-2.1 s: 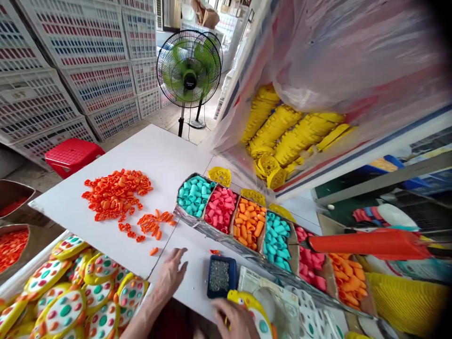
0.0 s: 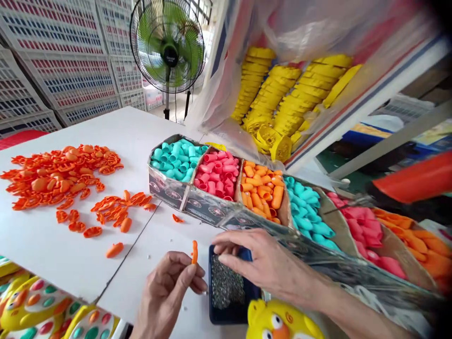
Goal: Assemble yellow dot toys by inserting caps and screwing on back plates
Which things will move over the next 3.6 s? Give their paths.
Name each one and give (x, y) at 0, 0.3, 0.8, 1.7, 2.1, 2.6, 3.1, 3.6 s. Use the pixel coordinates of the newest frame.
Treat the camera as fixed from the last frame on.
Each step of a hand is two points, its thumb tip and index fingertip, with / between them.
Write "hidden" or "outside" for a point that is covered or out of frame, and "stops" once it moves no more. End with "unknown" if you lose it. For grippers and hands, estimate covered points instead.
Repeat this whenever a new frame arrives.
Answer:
yellow duck toy with colored dots: (282, 326) (282, 326) outside outside outside outside outside outside
small orange plastic wing piece: (195, 251) outside outside outside hidden hidden hidden hidden
left hand: (196, 265)/(195, 271) outside outside unknown
right hand: (222, 255)/(207, 246) outside outside outside unknown

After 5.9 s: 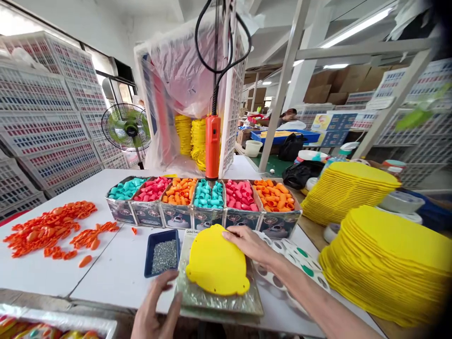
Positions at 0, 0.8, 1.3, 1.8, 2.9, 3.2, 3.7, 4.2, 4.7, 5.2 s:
orange electric screwdriver: (213, 148) (213, 148) (213, 148) (213, 148) (205, 148) (200, 160) (202, 172) (205, 174) (210, 172) (223, 165)
right hand: (222, 233)/(235, 243) (219, 231)/(218, 236) (274, 245)/(267, 242) (267, 241)/(260, 239) (196, 153)/(201, 148) (186, 158)/(191, 149) (187, 167)/(192, 161) (191, 171)/(197, 164) (196, 169)/(201, 162) (209, 162)/(216, 153)

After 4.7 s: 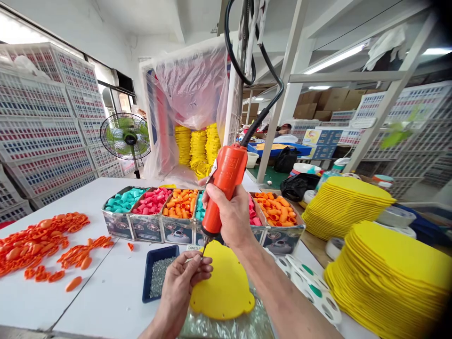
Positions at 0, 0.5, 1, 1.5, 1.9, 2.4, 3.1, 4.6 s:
orange electric screwdriver: (224, 189) (236, 181) (227, 186) (225, 190) (226, 192) (232, 185) (237, 187) (241, 191)
left hand: (202, 255)/(201, 257) (204, 247)/(204, 249) (213, 243)/(214, 248) (212, 243)/(213, 248) (212, 243)/(212, 248) (212, 243)/(213, 248) (212, 251)/(217, 254) (215, 254)/(217, 259)
right hand: (209, 185)/(212, 178) (221, 177)/(225, 169) (215, 183)/(218, 178) (212, 188)/(214, 183) (211, 191)/(217, 189) (215, 185)/(219, 179) (216, 186)/(220, 177) (218, 190)/(223, 182)

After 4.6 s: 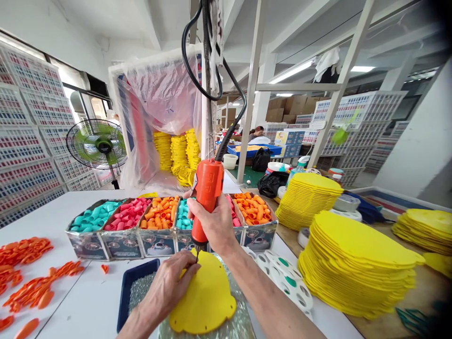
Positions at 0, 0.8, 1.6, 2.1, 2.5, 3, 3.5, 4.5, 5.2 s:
orange electric screwdriver: (206, 201) (213, 202) (224, 210) (223, 211) (229, 203) (222, 212) (221, 212) (222, 211) (230, 214)
left hand: (195, 264)/(198, 270) (197, 264)/(200, 272) (211, 277)/(214, 288) (211, 279)/(215, 287) (213, 283)/(216, 289) (213, 283)/(211, 292) (211, 283)/(209, 294) (215, 286)/(218, 288) (216, 285)/(224, 290)
right hand: (189, 200)/(194, 191) (196, 202)/(200, 193) (208, 210)/(211, 203) (207, 213)/(211, 209) (209, 205)/(212, 193) (202, 215)/(205, 200) (199, 216)/(202, 202) (202, 212)/(206, 203) (210, 218)/(212, 207)

